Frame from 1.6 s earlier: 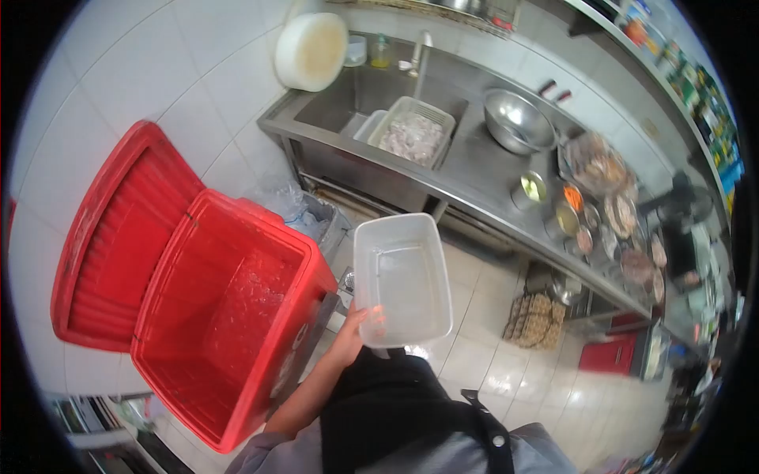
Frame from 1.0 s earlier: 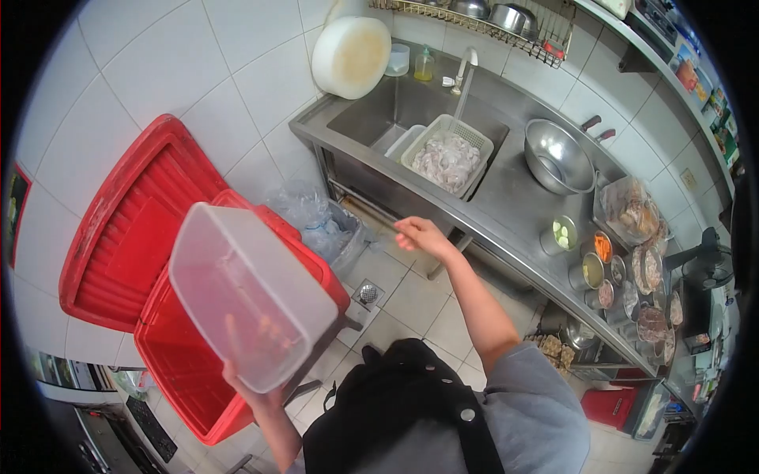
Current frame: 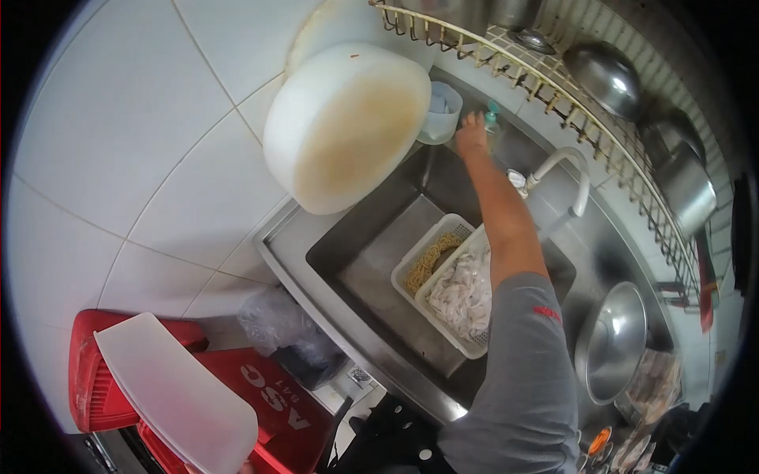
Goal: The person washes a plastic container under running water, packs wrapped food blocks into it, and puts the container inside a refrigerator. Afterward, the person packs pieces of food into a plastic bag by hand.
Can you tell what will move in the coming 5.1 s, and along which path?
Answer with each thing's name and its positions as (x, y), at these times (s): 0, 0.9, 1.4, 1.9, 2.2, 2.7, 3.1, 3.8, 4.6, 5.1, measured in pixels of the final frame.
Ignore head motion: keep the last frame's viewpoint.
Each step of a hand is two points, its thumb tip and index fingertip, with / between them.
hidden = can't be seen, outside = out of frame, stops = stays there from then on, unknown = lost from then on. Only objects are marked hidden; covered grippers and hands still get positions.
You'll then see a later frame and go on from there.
clear rectangular plastic container: (178, 397) (199, 379) (193, 412) outside hidden hidden hidden hidden (116, 473) hidden
round white plastic tub: (440, 113) (441, 113) (459, 143) (422, 316) (318, 468) outside outside outside (105, 436) (89, 410)
gray-blue scouring pad: hidden hidden hidden hidden hidden hidden hidden outside (105, 437) (90, 410)
left hand: (215, 471)/(181, 447) (243, 421)/(200, 426) outside/(203, 446) unknown
right hand: (462, 133)/(463, 127) (447, 108)/(442, 116) (470, 151)/(466, 154) (461, 341)/(444, 344) outside outside outside outside (107, 439)/(109, 441) (92, 413)/(93, 415)

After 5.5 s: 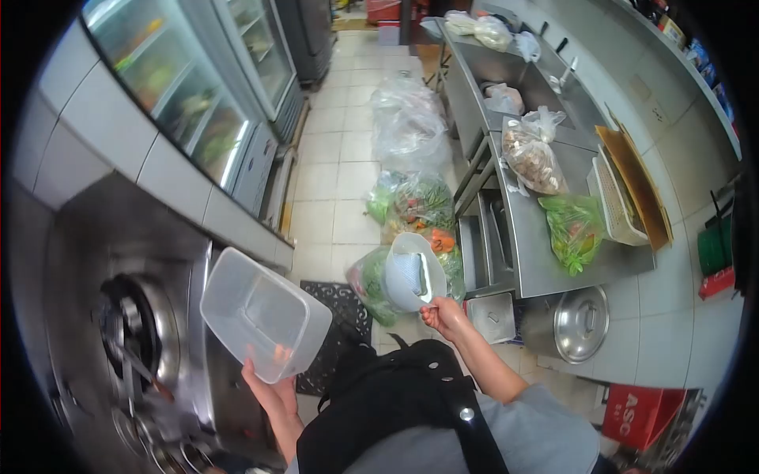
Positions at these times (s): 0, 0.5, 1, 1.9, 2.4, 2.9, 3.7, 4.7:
clear rectangular plastic container: (264, 314) (247, 135) (274, 75) (415, 9) (463, 21) (484, 25) (493, 31) (491, 32)
round white plastic tub: (414, 273) (409, 225) (385, 117) (491, 73) (550, 114) (568, 130) stops
gray-blue scouring pad: (409, 273) (404, 221) (383, 115) (488, 71) (551, 113) hidden hidden hidden
left hand: (245, 360)/(252, 340) (215, 156)/(231, 155) (253, 76)/(261, 83) outside/(404, 9) (447, 7)/(454, 17) (471, 10)/(476, 21) (484, 15)/(484, 25) (482, 16)/(481, 26)
right hand: (433, 298)/(426, 301) (413, 247)/(407, 248) (388, 131)/(384, 131) (477, 76)/(475, 77) (541, 117)/(537, 115) (551, 82)/(558, 86) (459, 70)/(460, 68) (473, 121)/(473, 125)

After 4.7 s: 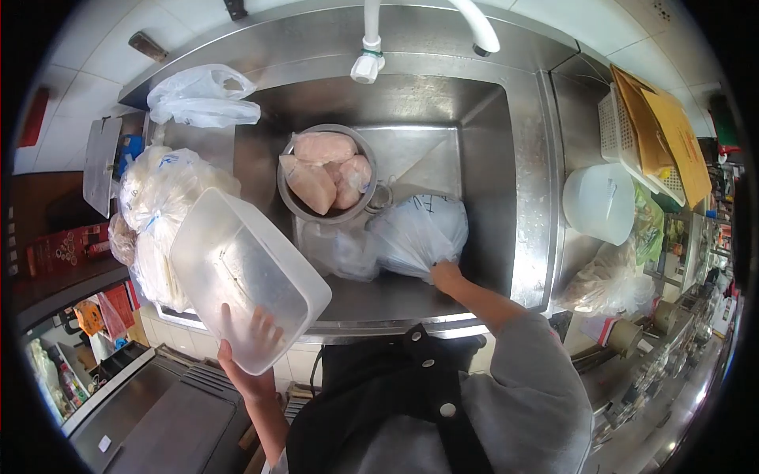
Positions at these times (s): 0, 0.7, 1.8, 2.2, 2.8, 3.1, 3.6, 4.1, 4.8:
clear rectangular plastic container: (248, 278) (239, 280) (335, 218) (412, 174) (438, 168) (440, 184) (430, 177) (439, 186) (431, 194)
gray-blue scouring pad: hidden hidden hidden (614, 179) (404, 186) (408, 153) (429, 132) (436, 139) (424, 177)
knotted pale blue plastic bag: (419, 235) (408, 232) (377, 286) stops
left hand: (220, 338)/(226, 302) (211, 339)/(219, 302) (299, 273)/(298, 245) (366, 204)/(361, 181) (396, 195)/(383, 158) (396, 212)/(385, 167) (396, 210)/(380, 157) (401, 214)/(388, 161) (406, 234)/(392, 183)
right hand: (435, 273)/(437, 271) (413, 267)/(420, 267) (619, 186)/(620, 174) (613, 181)/(621, 175) (411, 193)/(410, 171) (404, 163)/(401, 144) (426, 141)/(431, 129) (429, 148)/(435, 139) (419, 175)/(426, 170)

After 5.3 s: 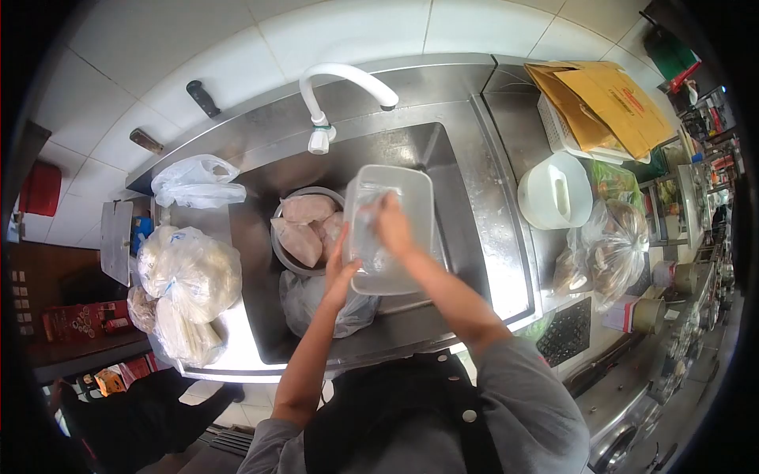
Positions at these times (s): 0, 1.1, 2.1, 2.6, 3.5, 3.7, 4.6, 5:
clear rectangular plastic container: (390, 230) (410, 231) (411, 240) (395, 236) (395, 243) (389, 239) (401, 253) (399, 243)
gray-blue scouring pad: (376, 210) (404, 197) (404, 204) (407, 202) (373, 267) (365, 283) (401, 193) (388, 202)
left hand: (361, 260)/(346, 222) (390, 263)/(374, 224) (376, 266)/(365, 233) (365, 262)/(355, 226) (363, 267)/(356, 231) (365, 259)/(356, 228) (365, 275)/(359, 246) (369, 267)/(359, 234)
right hand: (372, 226)/(362, 208) (404, 207)/(406, 194) (383, 214)/(380, 205) (403, 215)/(399, 205) (363, 272)/(362, 268) (360, 279)/(356, 274) (399, 205)/(393, 193) (394, 212)/(386, 202)

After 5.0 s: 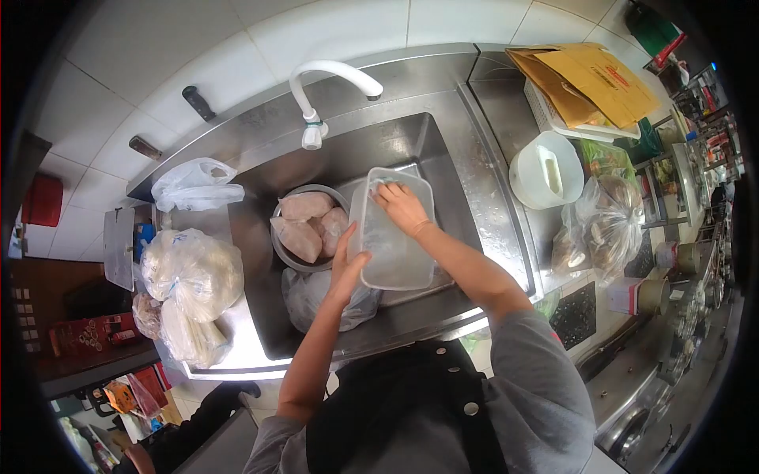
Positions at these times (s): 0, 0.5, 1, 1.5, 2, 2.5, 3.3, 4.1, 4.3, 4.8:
clear rectangular plastic container: (394, 229) (386, 226) (395, 231) (400, 238) (411, 239) (409, 239) (397, 231) (398, 257) (411, 244) (393, 222)
gray-blue scouring pad: (382, 191) (399, 233) (415, 195) (385, 278) (393, 212) (406, 210) (408, 201) (421, 247) (452, 191) (399, 192)
left hand: (365, 253)/(355, 222) (371, 251)/(355, 218) (380, 255)/(368, 221) (378, 257)/(366, 230) (368, 251)/(367, 232) (378, 256)/(371, 226) (373, 251)/(360, 220) (355, 224)/(346, 212) (357, 227)/(353, 229) (349, 214)/(358, 237)
right hand: (388, 201)/(380, 191) (401, 232)/(397, 227) (413, 207)/(412, 201) (379, 274)/(375, 268) (386, 227)/(384, 210) (405, 220)/(401, 205) (407, 207)/(405, 201) (426, 262)/(408, 234) (452, 220)/(435, 197) (392, 208)/(390, 192)

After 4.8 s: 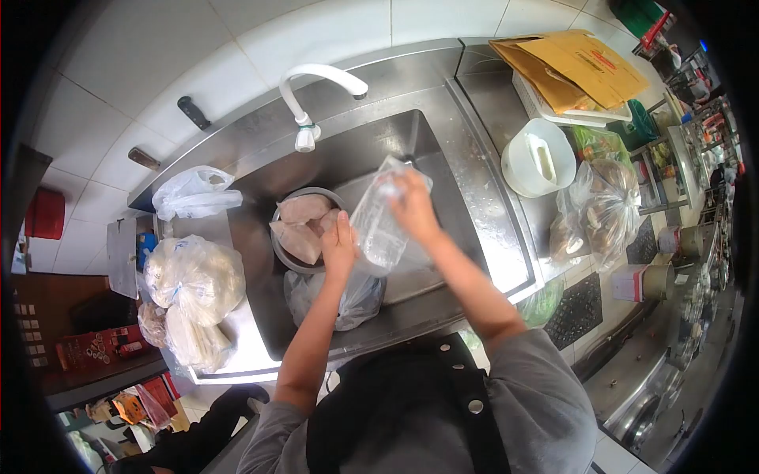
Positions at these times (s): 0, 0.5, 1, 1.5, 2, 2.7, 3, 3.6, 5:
clear rectangular plastic container: (387, 217) (393, 232) (385, 238) (385, 206) (385, 216) (385, 221) (375, 207) (395, 239) (358, 242)
gray-blue scouring pad: (390, 187) (375, 226) (417, 177) (429, 210) (361, 220) (425, 167) (365, 210) (397, 180) (527, 145)
left hand: (343, 211)/(353, 233) (347, 217)/(354, 241) (318, 222)/(328, 221) (335, 217)/(352, 210) (342, 214)/(356, 208) (327, 229)/(344, 220) (316, 224)/(332, 214) (349, 234)/(360, 241) (345, 244)/(348, 247)
right hand: (384, 203)/(381, 188) (380, 222)/(379, 207) (424, 170)/(411, 170) (436, 210)/(435, 196) (366, 239)/(359, 219) (421, 168)/(419, 153) (380, 214)/(368, 190) (388, 187)/(387, 178) (292, 159)/(289, 151)

